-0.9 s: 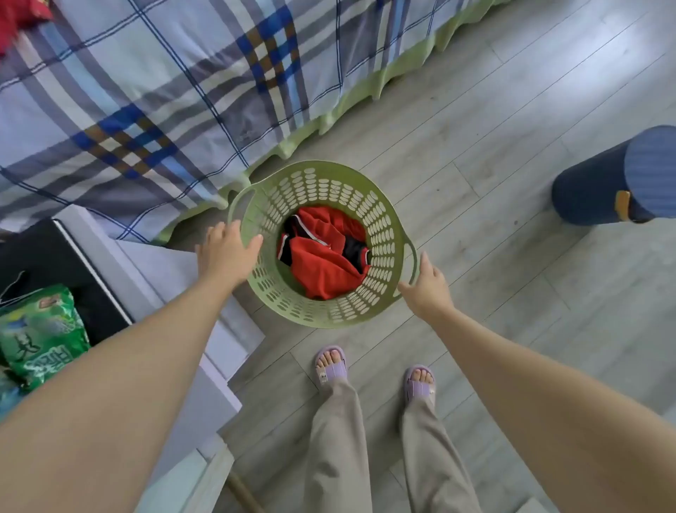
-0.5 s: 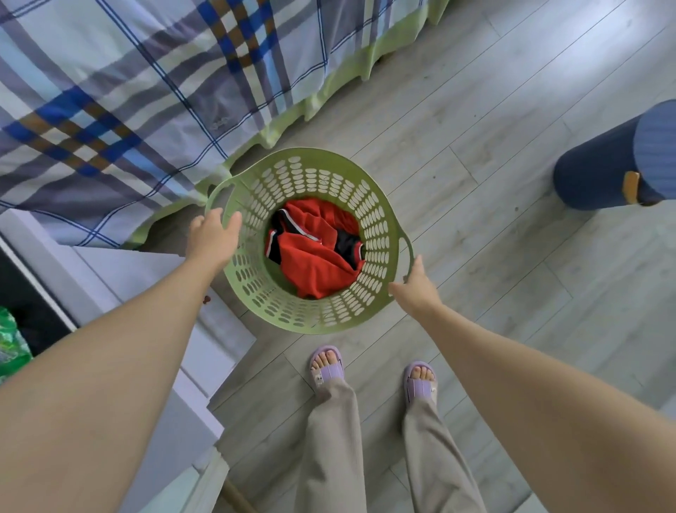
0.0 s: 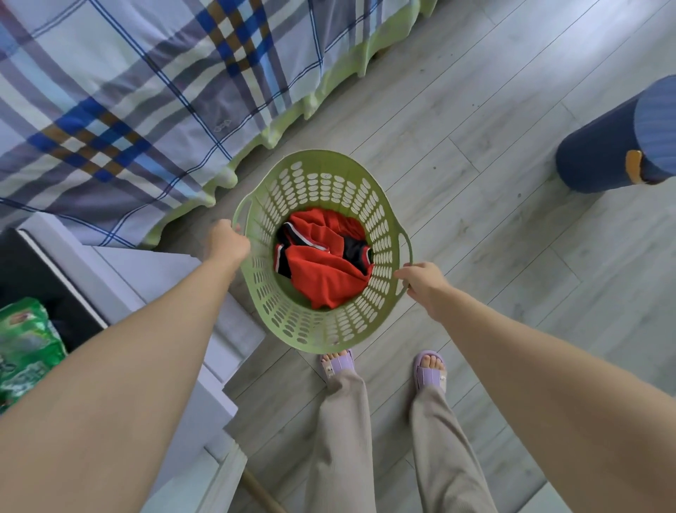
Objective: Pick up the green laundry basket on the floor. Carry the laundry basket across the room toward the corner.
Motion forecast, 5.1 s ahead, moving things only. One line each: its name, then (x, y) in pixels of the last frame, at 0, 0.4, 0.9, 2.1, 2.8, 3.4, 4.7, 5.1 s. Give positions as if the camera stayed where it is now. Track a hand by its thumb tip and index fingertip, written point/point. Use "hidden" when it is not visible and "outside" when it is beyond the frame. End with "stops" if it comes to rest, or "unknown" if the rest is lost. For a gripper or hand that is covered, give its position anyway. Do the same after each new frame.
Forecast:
green laundry basket with red clothes: (322, 252) (368, 280) (543, 307) outside outside outside outside outside
left hand: (236, 238)/(236, 229) (261, 248)/(276, 247) (421, 236)/(438, 236) outside outside outside outside outside
right hand: (395, 273)/(398, 276) (458, 295)/(460, 302) (651, 352)/(649, 355) outside outside outside outside outside

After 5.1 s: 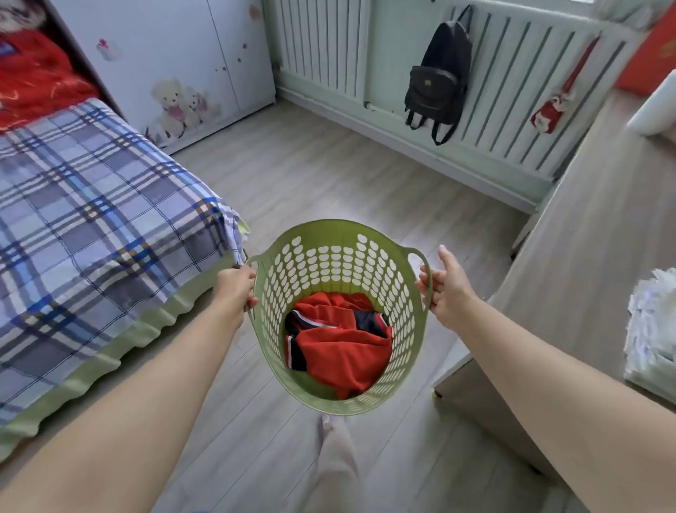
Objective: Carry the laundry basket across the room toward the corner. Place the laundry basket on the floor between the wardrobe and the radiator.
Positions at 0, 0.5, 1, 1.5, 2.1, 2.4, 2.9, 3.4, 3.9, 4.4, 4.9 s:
green laundry basket with red clothes: (339, 316) (323, 203) (333, 145) (333, 95) (322, 53) (319, 34) (310, 18) (293, 14) (283, 5) (274, 14) (270, 40)
left hand: (250, 273)/(257, 277) (254, 170)/(252, 171) (268, 125)/(269, 123) (274, 84)/(277, 84) (272, 47)/(272, 41) (270, 30)/(271, 24) (266, 17)/(267, 11) (256, 16)/(257, 11) (247, 6)/(249, 3) (244, 17)/(246, 14) (246, 43)/(247, 43)
right hand: (436, 247)/(414, 272) (390, 163)/(390, 163) (386, 107)/(388, 107) (378, 63)/(380, 60) (360, 28)/(361, 26) (353, 10)/(354, 8) outside outside outside (298, 4)/(297, 5) (292, 33)/(292, 34)

